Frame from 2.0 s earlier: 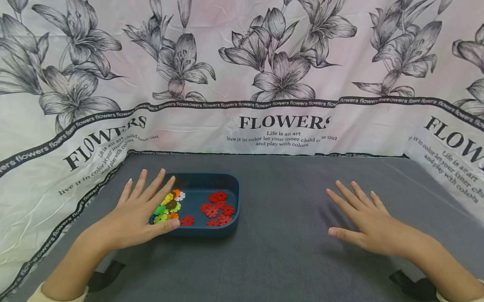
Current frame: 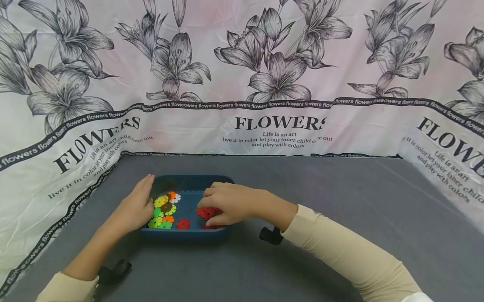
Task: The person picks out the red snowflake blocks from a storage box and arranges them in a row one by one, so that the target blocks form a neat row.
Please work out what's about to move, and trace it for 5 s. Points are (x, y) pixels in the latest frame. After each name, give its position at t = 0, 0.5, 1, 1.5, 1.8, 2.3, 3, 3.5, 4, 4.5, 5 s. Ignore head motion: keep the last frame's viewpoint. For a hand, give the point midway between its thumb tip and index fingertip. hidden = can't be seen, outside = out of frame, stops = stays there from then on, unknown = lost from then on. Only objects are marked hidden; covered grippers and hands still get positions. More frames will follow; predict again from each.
red snowflake block: (183, 224) (182, 224) (193, 223) (196, 223) (203, 222) (213, 205) (248, 190) (247, 198) (247, 200) stops
right hand: (208, 218) (194, 229) (199, 228) (203, 227) (206, 221) (217, 201) (253, 185) (253, 193) (253, 195) (253, 197) (248, 187)

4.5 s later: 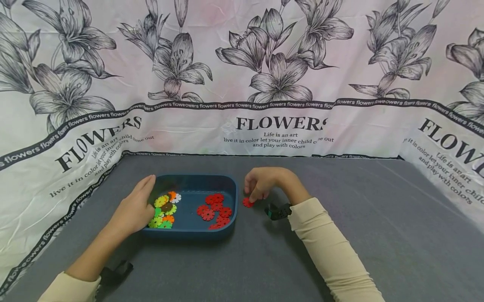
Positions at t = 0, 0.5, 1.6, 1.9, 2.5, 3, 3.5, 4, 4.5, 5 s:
red snowflake block: hidden hidden hidden hidden (209, 222) (211, 214) (218, 205) (230, 196) (251, 196) (260, 200)
right hand: (253, 197) (249, 187) (215, 220) (218, 223) (215, 222) (214, 212) (221, 202) (235, 192) (256, 191) (265, 195)

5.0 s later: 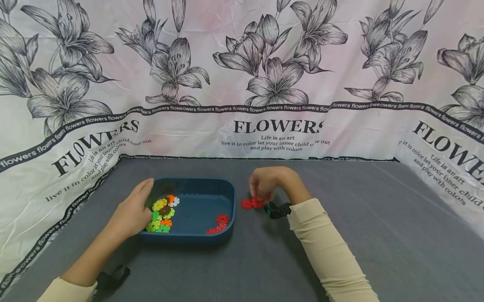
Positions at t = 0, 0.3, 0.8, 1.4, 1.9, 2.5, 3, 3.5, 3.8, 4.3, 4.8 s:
red snowflake block: hidden hidden hidden hidden hidden hidden hidden (179, 227) (179, 227) (179, 228) (191, 223)
right hand: (262, 197) (263, 201) (262, 204) (261, 203) (225, 181) (211, 217) (205, 233) (203, 232) (207, 230) (189, 228) (195, 227)

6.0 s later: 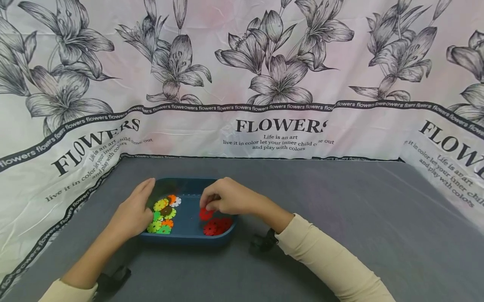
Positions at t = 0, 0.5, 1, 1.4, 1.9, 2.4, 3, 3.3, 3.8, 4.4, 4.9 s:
red snowflake block: (206, 214) (220, 202) (236, 200) (250, 202) (270, 204) stops
right hand: (209, 209) (224, 198) (242, 196) (255, 196) (273, 197) (271, 205) (270, 203) (269, 200) (225, 203) (204, 236) (218, 234)

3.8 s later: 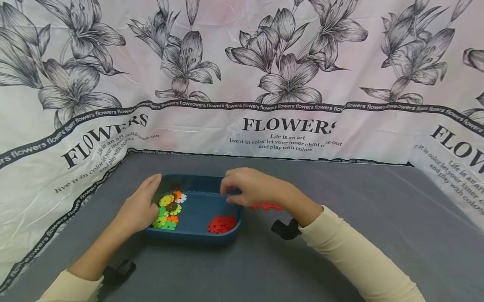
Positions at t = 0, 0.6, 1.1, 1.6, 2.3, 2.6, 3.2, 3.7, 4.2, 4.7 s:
right hand: (231, 201) (209, 234) (223, 232) (222, 233) (210, 210) (211, 203) (214, 206) (227, 213) (218, 204) (219, 200)

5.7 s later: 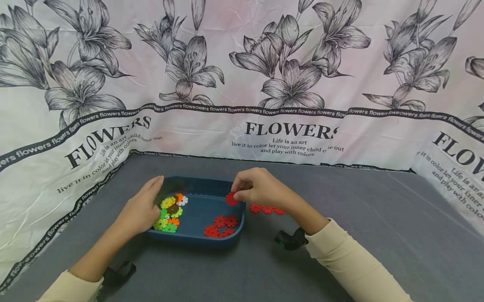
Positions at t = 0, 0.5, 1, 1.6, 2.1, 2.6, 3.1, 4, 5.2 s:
red snowflake block: (232, 199) (246, 198) (262, 202) (282, 205) (293, 208) stops
right hand: (238, 197) (251, 196) (267, 199) (285, 202) (296, 206) (294, 209) (294, 211) (294, 211) (290, 208)

